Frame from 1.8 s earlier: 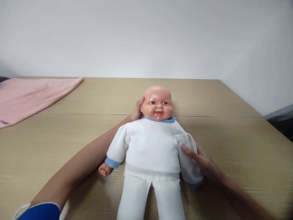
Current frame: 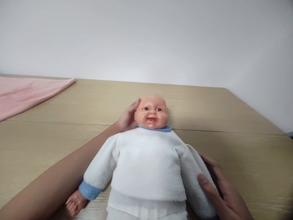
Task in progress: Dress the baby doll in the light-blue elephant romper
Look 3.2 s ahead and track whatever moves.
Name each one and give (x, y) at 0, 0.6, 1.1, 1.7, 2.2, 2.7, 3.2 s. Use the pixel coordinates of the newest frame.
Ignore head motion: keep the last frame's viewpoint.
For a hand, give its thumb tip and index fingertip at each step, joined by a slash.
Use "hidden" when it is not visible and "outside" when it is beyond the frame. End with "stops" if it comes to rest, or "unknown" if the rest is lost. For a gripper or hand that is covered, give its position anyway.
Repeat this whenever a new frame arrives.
baby doll in white clothes: (148, 176) (149, 170) (149, 171) (150, 172) (151, 173) (151, 173) (149, 169)
right hand: (197, 173)/(193, 152) (201, 173)/(194, 156) (201, 173)/(194, 157) (201, 173)/(194, 159) (201, 173)/(196, 157) (201, 173)/(195, 157) (199, 171)/(192, 157)

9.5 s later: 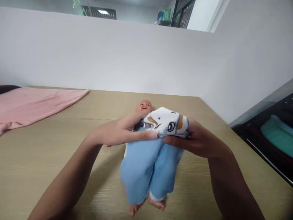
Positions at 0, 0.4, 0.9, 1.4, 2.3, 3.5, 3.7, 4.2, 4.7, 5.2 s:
light-blue elephant romper: (152, 153) (153, 147) (158, 148) (156, 152) (161, 151) (139, 201) (139, 201) (140, 201) (140, 201) (140, 186)
left hand: (157, 138)/(158, 127) (159, 126)/(160, 122) (145, 159)/(151, 153) (123, 171)/(143, 159) (152, 151)/(143, 157) (126, 206)/(128, 202) (127, 203)/(128, 204) (130, 199)/(130, 194) (129, 204)/(132, 189) (125, 187)/(124, 178)
right hand: (162, 141)/(160, 136) (159, 139)/(145, 123) (162, 128)/(149, 119) (165, 156)/(150, 145) (184, 195)/(151, 151) (144, 199)/(139, 192) (143, 196)/(148, 206) (141, 195)/(140, 190) unknown

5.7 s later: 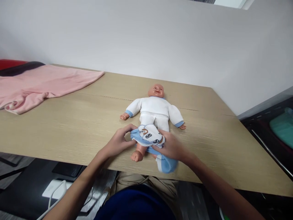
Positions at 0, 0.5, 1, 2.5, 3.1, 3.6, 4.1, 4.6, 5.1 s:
light-blue elephant romper: (153, 144) (158, 144) (163, 142) (168, 145) (165, 142) (164, 136) (165, 137) (165, 134) (169, 151)
left hand: (138, 138)/(139, 133) (141, 143)/(142, 135) (155, 121)/(152, 116) (170, 128)/(167, 131) (163, 128)/(161, 133) (148, 138)/(158, 138) (168, 129)/(162, 136) (169, 138)/(173, 135) (168, 141)/(168, 138)
right hand: (152, 144)/(148, 135) (159, 144)/(159, 133) (168, 133)/(166, 124) (175, 151)/(172, 145) (181, 143)/(165, 135) (181, 139)/(171, 137) (180, 151)/(173, 152) (170, 138)/(170, 129) (172, 149)/(171, 142)

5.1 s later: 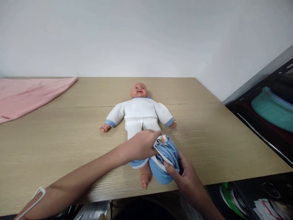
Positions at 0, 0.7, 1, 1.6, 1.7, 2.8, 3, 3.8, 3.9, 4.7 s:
light-blue elephant romper: (161, 159) (164, 164) (164, 163) (158, 151) (157, 150) (152, 146) (152, 139) (147, 133) (147, 131) (148, 130)
left hand: (158, 148)/(159, 143) (156, 159)/(158, 146) (160, 159)/(161, 145) (160, 154)/(156, 148) (157, 153)/(154, 148) (140, 146)/(136, 143) (134, 129)/(135, 126) (133, 113)/(130, 116) (134, 110)/(130, 114) unknown
right hand: (164, 159)/(163, 147) (171, 171)/(167, 158) (166, 168)/(167, 156) (169, 154)/(170, 151) (168, 151)/(168, 149) (164, 123)/(163, 125) (162, 118)/(162, 118) (154, 113)/(156, 113) (155, 108)/(157, 111) (160, 110)/(156, 109)

